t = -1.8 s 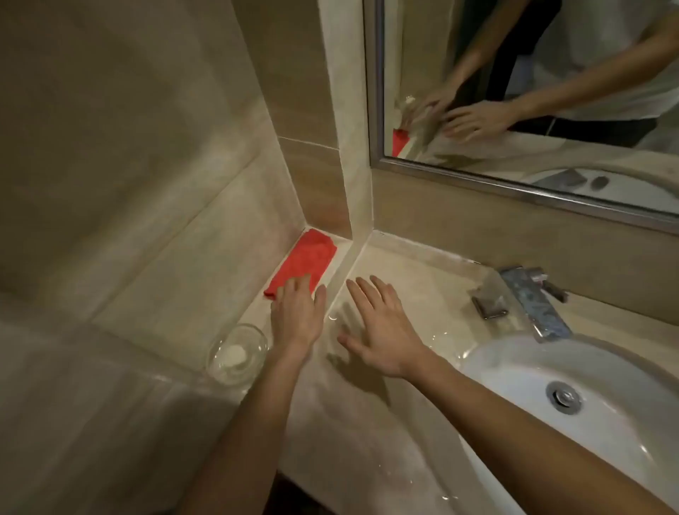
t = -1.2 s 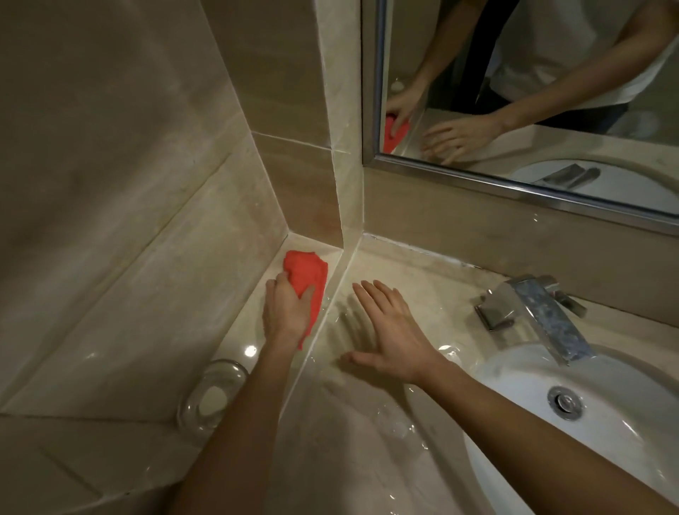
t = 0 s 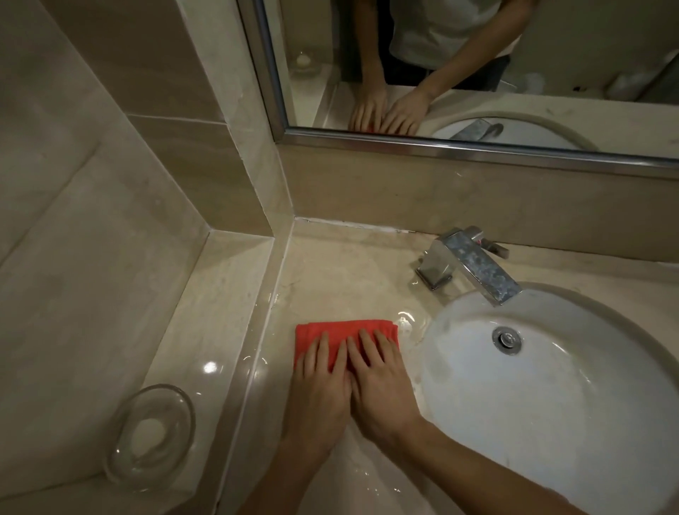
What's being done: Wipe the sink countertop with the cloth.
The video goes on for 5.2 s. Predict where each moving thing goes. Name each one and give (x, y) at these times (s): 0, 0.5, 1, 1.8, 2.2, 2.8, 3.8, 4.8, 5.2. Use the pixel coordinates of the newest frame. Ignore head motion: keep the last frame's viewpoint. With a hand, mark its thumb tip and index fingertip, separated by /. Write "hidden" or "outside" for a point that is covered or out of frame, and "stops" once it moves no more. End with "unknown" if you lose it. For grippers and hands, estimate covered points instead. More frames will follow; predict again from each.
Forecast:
red cloth: (345, 340) (337, 312) (329, 277) (329, 233) (330, 263) (326, 272) (322, 286) (318, 310) (313, 340)
left hand: (342, 372)/(338, 351) (332, 335)/(330, 311) (326, 290)/(322, 270) (326, 244)/(324, 230) (324, 273)/(323, 261) (324, 284)/(318, 265) (317, 296)/(315, 281) (312, 324)/(309, 310) (307, 350)/(308, 328)
right hand: (348, 370)/(349, 341) (342, 334)/(342, 309) (333, 297)/(337, 269) (335, 247)/(339, 233) (335, 282)/(339, 265) (335, 289)/(336, 273) (328, 304)/(333, 277) (327, 331)/(329, 312) (320, 360)/(325, 338)

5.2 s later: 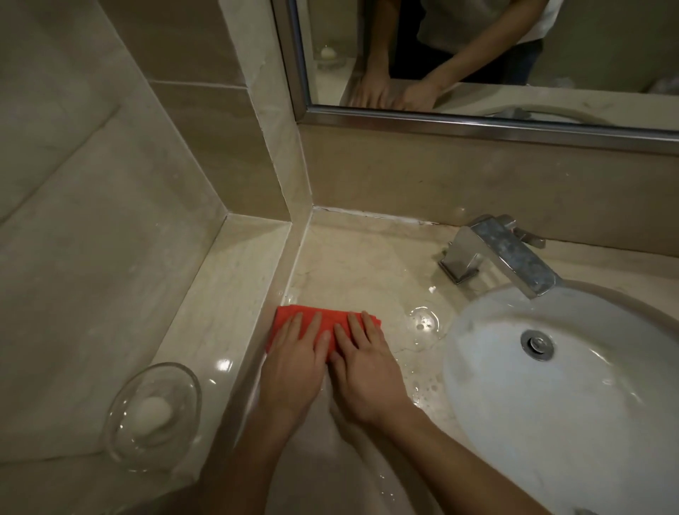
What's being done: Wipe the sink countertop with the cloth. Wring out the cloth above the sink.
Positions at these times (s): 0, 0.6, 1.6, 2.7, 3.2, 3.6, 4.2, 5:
red cloth: (328, 328) (322, 340) (321, 336) (325, 406) (347, 435) (402, 446) (459, 450) (629, 433)
left hand: (322, 339)/(323, 316) (323, 349)/(310, 328) (319, 347)/(311, 326) (311, 410)/(309, 375) (335, 415)/(341, 394) (391, 444)/(386, 398) (440, 464)/(423, 434) (570, 394)/(565, 369)
right hand: (335, 350)/(340, 329) (333, 359)/(333, 334) (332, 357)/(334, 334) (345, 423)/(348, 402) (374, 442)/(379, 424) (421, 464)/(432, 430) (484, 460)/(492, 446) (678, 419)/outside

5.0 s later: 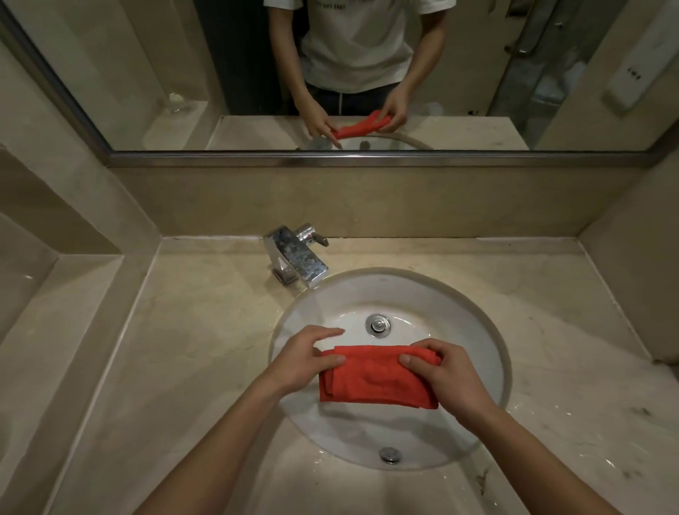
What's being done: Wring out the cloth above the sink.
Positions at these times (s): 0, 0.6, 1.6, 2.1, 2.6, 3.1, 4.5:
red cloth: (378, 375) (394, 364) (395, 335) (419, 346) (388, 338) (394, 340) (383, 334)
left hand: (345, 356)/(345, 337) (368, 329)/(375, 318) (376, 293)/(377, 290) (414, 266)/(397, 282) (406, 286)/(374, 299) (392, 264)/(380, 281) (379, 280)/(370, 302)
right hand: (400, 356)/(404, 359) (417, 353)/(402, 345) (403, 357)/(410, 358) (428, 291)/(365, 348) (360, 373)/(384, 365) (391, 332)/(382, 337) (366, 369)/(384, 338)

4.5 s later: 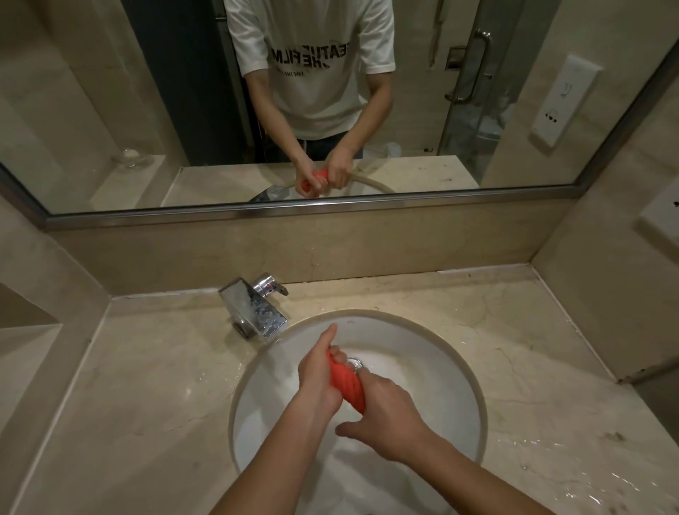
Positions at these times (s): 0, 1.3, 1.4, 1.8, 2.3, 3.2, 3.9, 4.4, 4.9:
red cloth: (349, 385) (346, 399) (346, 395) (355, 380) (345, 388) (347, 391) (372, 395) (356, 386) (348, 402)
left hand: (342, 327)/(333, 352) (340, 338)/(333, 371) (341, 333)/(327, 362) (327, 285)/(325, 325) (352, 306)/(336, 341) (332, 333)/(324, 367) (340, 291)/(342, 332) (345, 301)/(333, 342) (344, 329)/(323, 365)
right hand: (333, 428)/(352, 389) (340, 420)/(354, 408) (328, 437)/(350, 413) (357, 351)/(320, 407) (324, 421)/(348, 408) (341, 421)/(359, 406) (382, 340)/(310, 411) (333, 407)/(356, 406) (330, 439)/(364, 421)

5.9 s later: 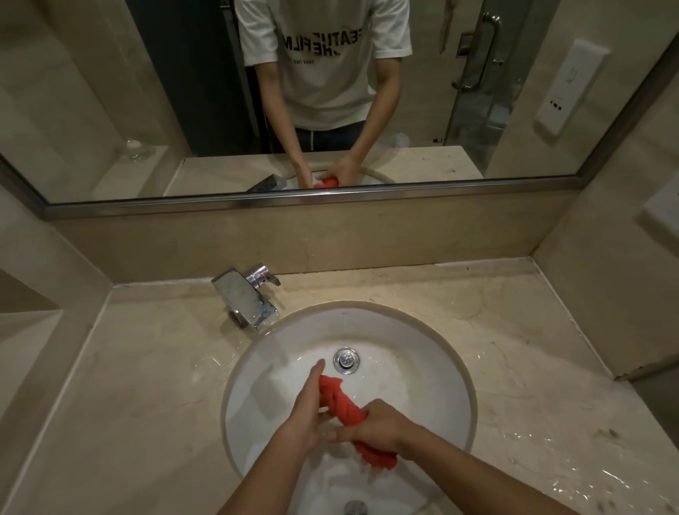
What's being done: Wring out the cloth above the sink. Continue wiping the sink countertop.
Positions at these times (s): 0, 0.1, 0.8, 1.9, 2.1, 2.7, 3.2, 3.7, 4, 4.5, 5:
red cloth: (351, 415) (352, 418) (211, 432) (95, 449) (91, 441) (122, 419) (108, 432) (137, 425) (131, 396) (106, 408) (97, 382)
left hand: (327, 361)/(341, 387) (332, 368)/(344, 388) (185, 375)/(195, 414) (74, 427)/(73, 434) (70, 410)/(65, 431) (84, 468)/(93, 451) (76, 430)/(84, 420) (122, 456)/(143, 433) (123, 425)/(135, 389) (106, 432)/(125, 403) (90, 405)/(100, 374)
right hand: (327, 442)/(351, 441) (329, 443)/(343, 442) (211, 382)/(240, 421) (104, 423)/(120, 424) (115, 418)/(117, 416) (140, 453)/(137, 448) (144, 412)/(141, 411) (132, 452)/(141, 415) (114, 415)/(137, 380) (71, 443)/(104, 398) (70, 405)/(107, 374)

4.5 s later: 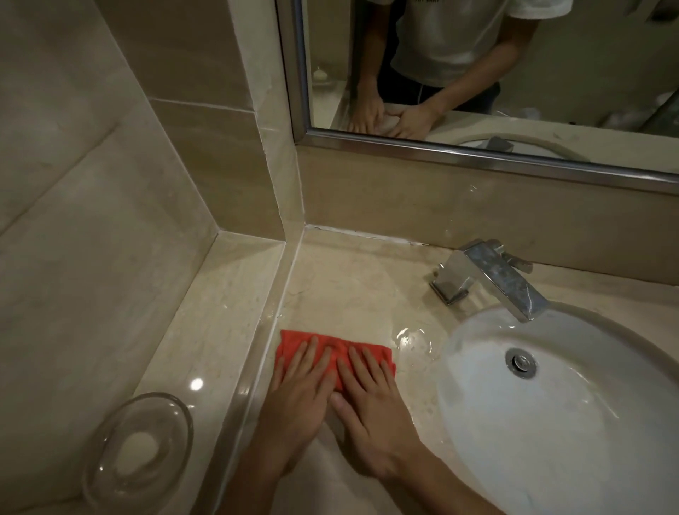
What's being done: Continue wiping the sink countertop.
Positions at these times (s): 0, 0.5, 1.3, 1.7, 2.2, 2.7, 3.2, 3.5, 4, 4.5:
red cloth: (336, 358) (324, 328) (315, 405) (313, 345) (317, 417) (326, 429) (315, 388) (317, 485) (304, 403) outside
left hand: (333, 381)/(333, 353) (313, 348)/(315, 318) (308, 434)/(312, 410) (318, 368)/(309, 330) (316, 436)/(314, 402) (326, 458)/(317, 409) (317, 414)/(308, 370) outside/(304, 455) (297, 410)/(296, 372) outside/(257, 500)
right hand: (335, 391)/(338, 348) (331, 351)/(325, 320) (320, 432)/(321, 388) (313, 359)/(320, 326) (320, 458)/(321, 396) (337, 468)/(328, 402) (324, 414)/(320, 367) outside/(319, 450) (301, 451)/(306, 388) outside/(276, 503)

